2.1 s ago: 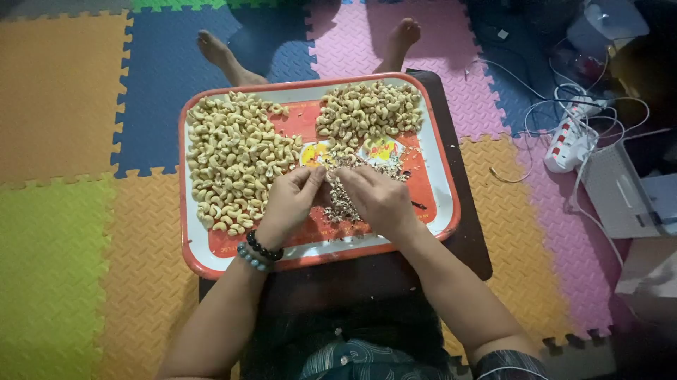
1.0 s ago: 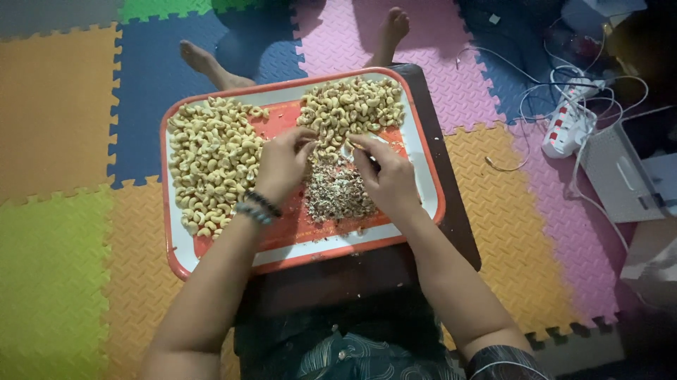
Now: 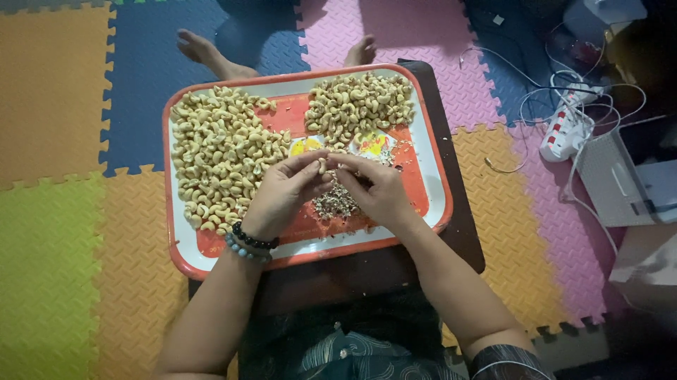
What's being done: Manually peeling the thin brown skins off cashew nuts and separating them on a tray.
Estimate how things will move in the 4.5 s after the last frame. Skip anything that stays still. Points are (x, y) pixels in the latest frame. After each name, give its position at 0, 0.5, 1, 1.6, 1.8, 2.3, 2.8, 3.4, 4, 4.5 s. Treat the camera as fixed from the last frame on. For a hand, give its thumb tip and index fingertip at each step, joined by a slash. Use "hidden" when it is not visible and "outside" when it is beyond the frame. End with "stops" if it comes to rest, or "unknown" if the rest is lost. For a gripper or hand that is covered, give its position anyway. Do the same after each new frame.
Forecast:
small dark peeling knife: hidden hidden (384, 164) (382, 162) (378, 167) (367, 179) (363, 182) (360, 184) stops
cashew nut: hidden hidden hidden hidden (341, 144) (330, 160) (326, 164) stops
left hand: (316, 164)/(324, 154) (320, 172)/(325, 165) (312, 138)/(320, 124) (319, 127)/(319, 124) (332, 147)/(337, 137) (331, 168)/(331, 151) (327, 171)/(329, 156) stops
right hand: (339, 168)/(328, 151) (345, 170)/(331, 162) (368, 148)/(359, 140) (369, 148)/(358, 133) (357, 159)/(352, 139) (344, 173)/(334, 153) (340, 175)/(331, 156) (336, 175)/(326, 154) stops

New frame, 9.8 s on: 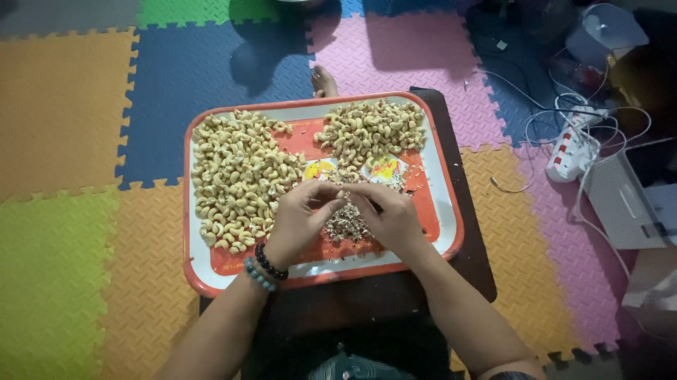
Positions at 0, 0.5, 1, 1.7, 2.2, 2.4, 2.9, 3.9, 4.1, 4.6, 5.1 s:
small dark peeling knife: (374, 205) (400, 189) (395, 194) (377, 204) (375, 206) (372, 208) (368, 208) (366, 209) (362, 209) (368, 206) (370, 208)
cashew nut: hidden hidden hidden (340, 190) (337, 193) (340, 191) (334, 192) (330, 193) (328, 191) (325, 184) (324, 182)
left hand: (344, 202)/(341, 192) (309, 141)/(315, 137) (326, 151)/(317, 149) (339, 195)/(341, 173) (335, 197)/(339, 178) (335, 199)/(342, 183) (335, 200)/(337, 182) (330, 197)/(333, 181) (328, 195)/(333, 183) (323, 188)/(331, 182) (319, 185)/(330, 175)
right hand: (355, 193)/(345, 185) (383, 176)/(376, 165) (379, 179)/(371, 165) (358, 196)/(348, 179) (353, 195)/(345, 178) (352, 192)/(341, 181) (346, 200)/(336, 180) (344, 200)/(334, 183) (343, 199)/(332, 184) (348, 193)/(338, 178) (349, 200)/(340, 181)

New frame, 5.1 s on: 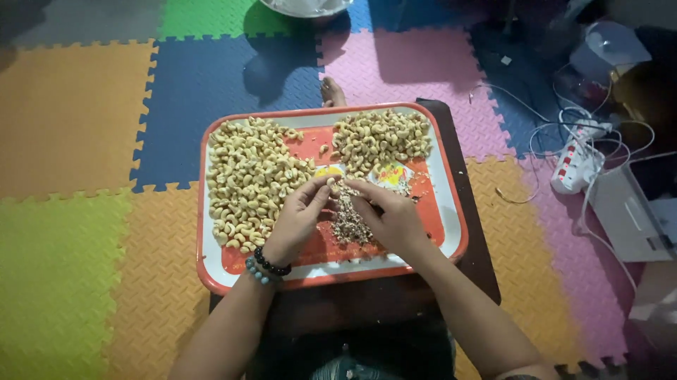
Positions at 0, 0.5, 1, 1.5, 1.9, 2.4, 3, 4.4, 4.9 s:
small dark peeling knife: (376, 207) (372, 208) (370, 209) (369, 209) (372, 206) (375, 203) (380, 200) (388, 191) (377, 203)
cashew nut: hidden hidden hidden hidden hidden hidden hidden (348, 163) (347, 186)
left hand: (326, 185)/(337, 176) (331, 191)/(342, 184) (331, 191)/(342, 184) (330, 190)/(341, 183) (329, 191)/(341, 186) (329, 191)/(340, 187) (330, 185)/(341, 182) (349, 168)/(344, 165) (345, 194)/(343, 179)
right hand: (356, 199)/(347, 181) (352, 202)/(342, 179) (349, 198)/(340, 184) (347, 200)/(340, 180) (350, 197)/(338, 182) (351, 196)/(340, 181) (363, 191)/(354, 176) (373, 182)/(365, 161) (355, 192)/(348, 175)

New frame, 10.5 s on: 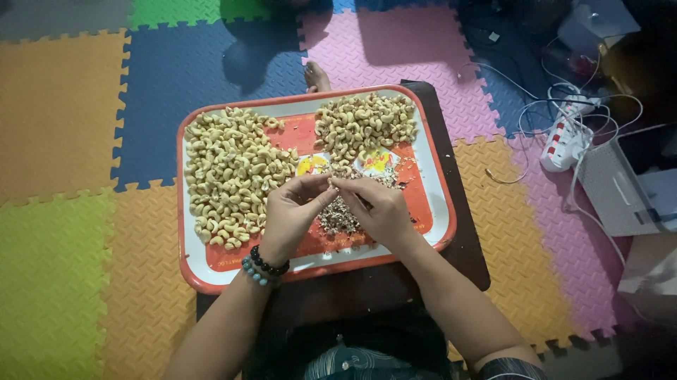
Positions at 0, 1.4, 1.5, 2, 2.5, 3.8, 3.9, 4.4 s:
left hand: (338, 193)/(328, 176) (328, 199)/(317, 164) (326, 199)/(317, 164) (328, 201)/(315, 163) (331, 201)/(314, 162) (324, 184)/(326, 173) (324, 184)/(326, 174) (327, 189)/(329, 177)

